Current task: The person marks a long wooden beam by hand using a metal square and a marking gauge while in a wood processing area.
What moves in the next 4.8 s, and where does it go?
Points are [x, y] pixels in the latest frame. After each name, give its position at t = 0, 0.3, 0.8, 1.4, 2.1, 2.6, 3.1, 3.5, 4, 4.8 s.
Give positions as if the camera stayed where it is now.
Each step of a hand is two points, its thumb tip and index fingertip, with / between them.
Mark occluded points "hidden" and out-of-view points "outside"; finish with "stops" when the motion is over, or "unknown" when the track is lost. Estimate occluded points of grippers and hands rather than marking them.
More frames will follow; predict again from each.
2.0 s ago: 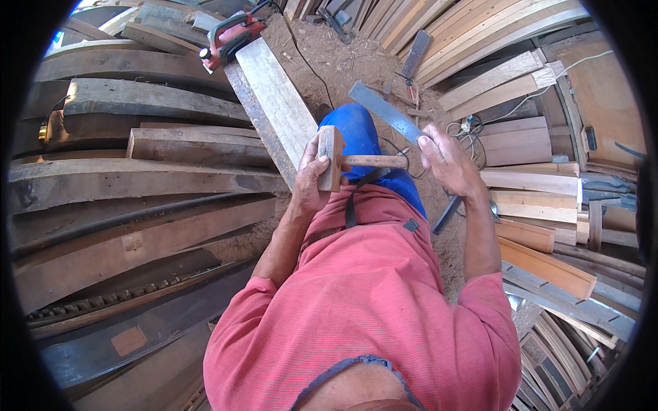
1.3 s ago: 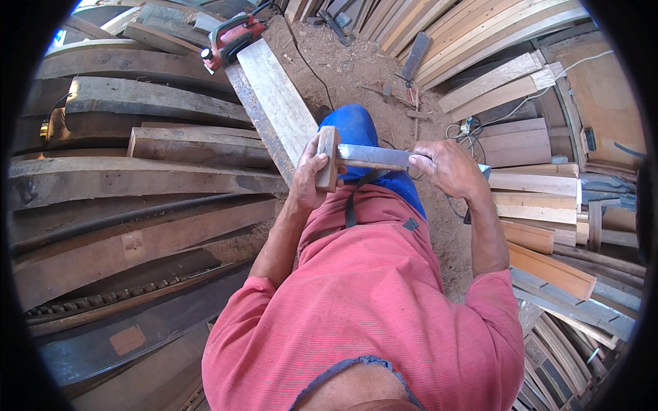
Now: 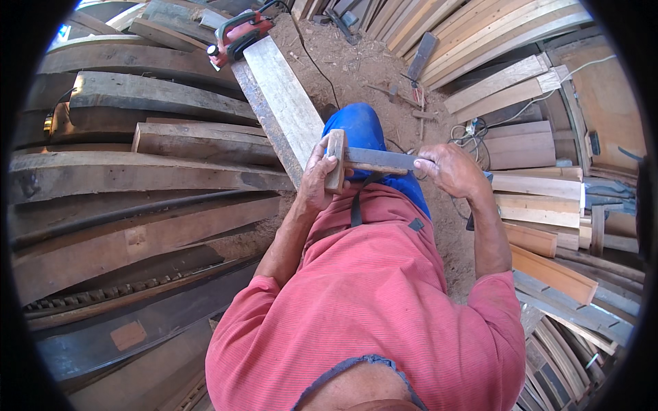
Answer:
wooden marking gauge: [345, 163] [353, 158] [353, 161] [356, 159] [358, 154] [354, 157] [352, 158] [356, 163] [347, 156] [335, 151]
metal try square: [401, 161] [409, 131] [398, 139] [453, 119] [411, 136] [407, 137] [407, 138] [403, 138] [401, 131] [434, 171]
left hand: [332, 159]/[335, 137] [335, 157]/[337, 129] [338, 163]/[334, 130] [336, 159]/[338, 131] [346, 161]/[328, 120] [342, 161]/[327, 124] [325, 155]/[336, 133] [323, 154]/[357, 150] [319, 153]/[332, 134] [312, 153]/[316, 129]
right hand: [418, 165]/[424, 164] [407, 162]/[416, 158] [406, 166]/[409, 167] [456, 128]/[447, 136] [413, 157]/[414, 162] [408, 155]/[413, 163] [426, 154]/[434, 155] [405, 167]/[396, 156] [406, 150]/[400, 142] [431, 164]/[429, 164]

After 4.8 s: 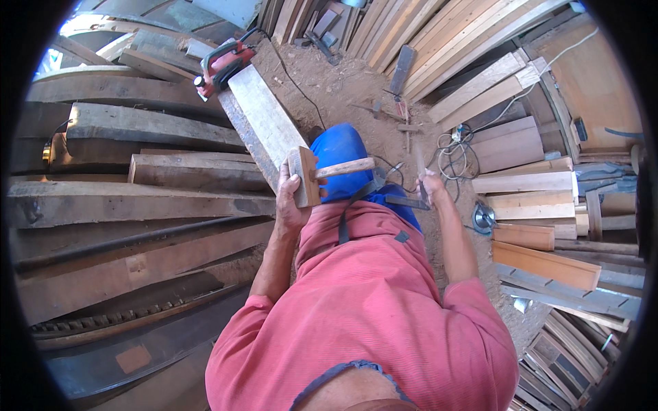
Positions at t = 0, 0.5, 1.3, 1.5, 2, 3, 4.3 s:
wooden marking gauge: [319, 174] [323, 174] [373, 172] [371, 187] [363, 189] [335, 107] [273, 121]
metal try square: [422, 183] [438, 151] [398, 148] stops
left hand: [296, 177]/[300, 154] [302, 178]/[303, 152] [336, 166]/[327, 145] [347, 148]/[346, 126] [359, 156]/[366, 142] [309, 157]/[271, 149] [302, 172]/[286, 179]
right hand: [417, 176]/[415, 176] [438, 148]/[433, 151] [390, 153]/[369, 159] [382, 166]/[364, 178] [369, 178]/[359, 187] [332, 91]/[330, 104] [272, 128]/[281, 114]

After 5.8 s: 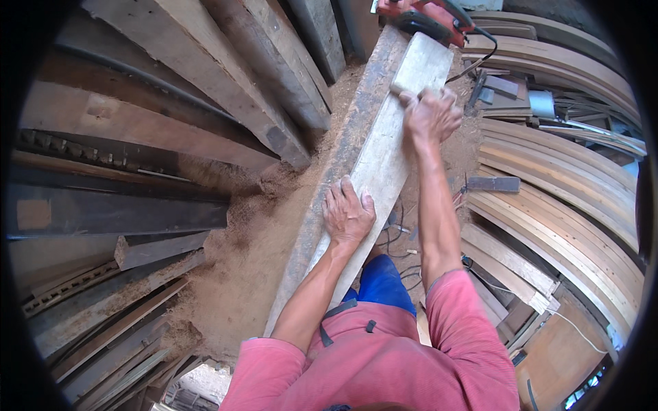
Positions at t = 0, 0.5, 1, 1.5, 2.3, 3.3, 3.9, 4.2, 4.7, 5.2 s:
wooden marking gauge: [409, 98] [419, 77] [427, 60] [434, 54] [386, 171] [399, 136] [397, 125] [399, 128] [351, 235] [363, 200]
left hand: [365, 196]/[343, 178] [386, 213]/[360, 169] [386, 225]/[365, 182] [387, 227]/[368, 183] [386, 221]/[364, 180] [342, 243]/[327, 239] [313, 279]/[302, 276] stops
right hand: [404, 95]/[423, 95] [411, 71]/[436, 71] [422, 62]/[442, 64] [431, 52]/[450, 52] [381, 168]/[403, 164] [397, 137]/[416, 134] [396, 129]/[417, 122] [399, 131]/[419, 126] [349, 234]/[368, 227] [359, 201]/[381, 196]

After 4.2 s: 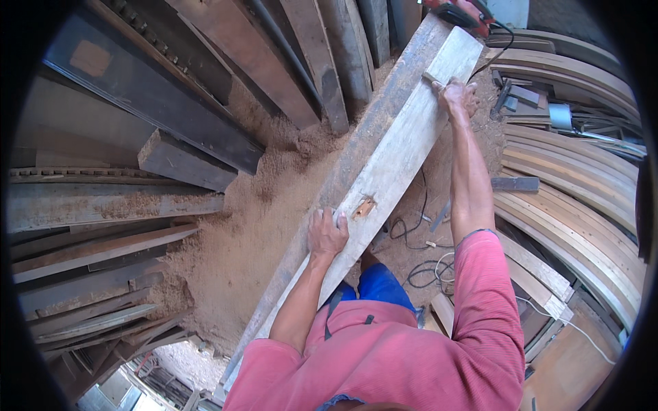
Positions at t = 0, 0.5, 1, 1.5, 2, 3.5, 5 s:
wooden marking gauge: [438, 83] [386, 169] [401, 137] [423, 102] [362, 205] [369, 196] [393, 167]
right hand: [438, 84]/[454, 86] [389, 162]/[407, 161] [401, 132]/[420, 135] [424, 99]/[442, 100] [365, 198]/[384, 194] [377, 190]/[395, 186] [393, 174]/[414, 163]

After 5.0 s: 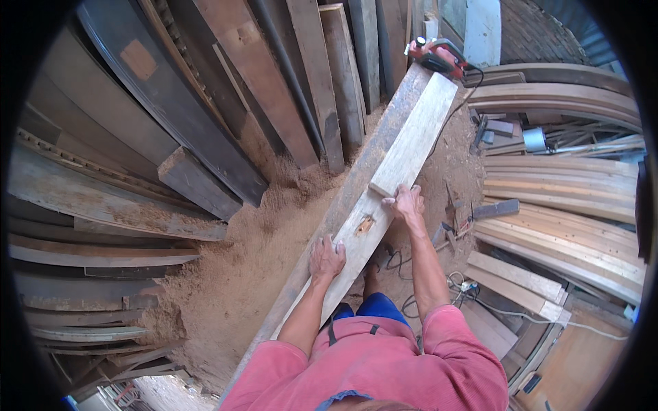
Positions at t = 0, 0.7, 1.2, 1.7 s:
wooden marking gauge: [387, 192] [406, 141] [413, 147] [413, 147]
metal try square: [437, 234] [437, 234] [443, 232] [449, 229]
left hand: [341, 245]/[329, 239] [336, 246]/[325, 237] [324, 254]/[317, 245] [342, 192]/[331, 191]
right hand: [386, 200]/[403, 191] [411, 143]/[427, 138] [434, 145]/[442, 143] [444, 236]/[445, 242]

